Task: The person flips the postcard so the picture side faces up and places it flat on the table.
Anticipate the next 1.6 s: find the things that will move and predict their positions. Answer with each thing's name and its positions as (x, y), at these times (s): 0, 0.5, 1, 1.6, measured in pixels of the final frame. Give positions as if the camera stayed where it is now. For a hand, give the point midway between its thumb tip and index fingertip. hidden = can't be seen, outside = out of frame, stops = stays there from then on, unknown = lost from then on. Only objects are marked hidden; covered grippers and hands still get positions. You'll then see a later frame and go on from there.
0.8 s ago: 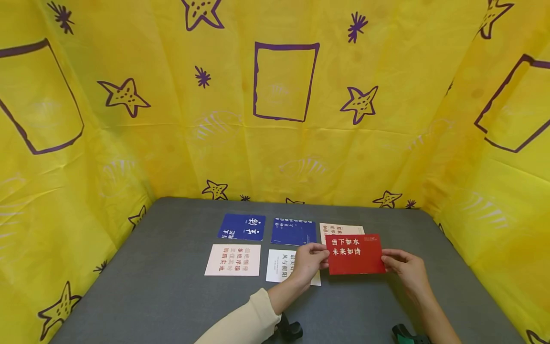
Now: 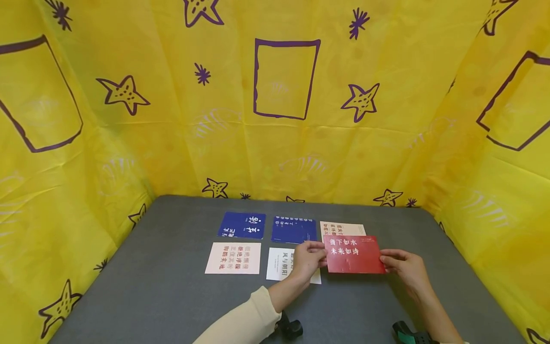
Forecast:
red postcard with white back: (354, 254) (355, 257) (354, 263) (353, 268)
left hand: (325, 251) (326, 256) (325, 263) (326, 268)
right hand: (378, 257) (380, 260) (378, 267) (378, 274)

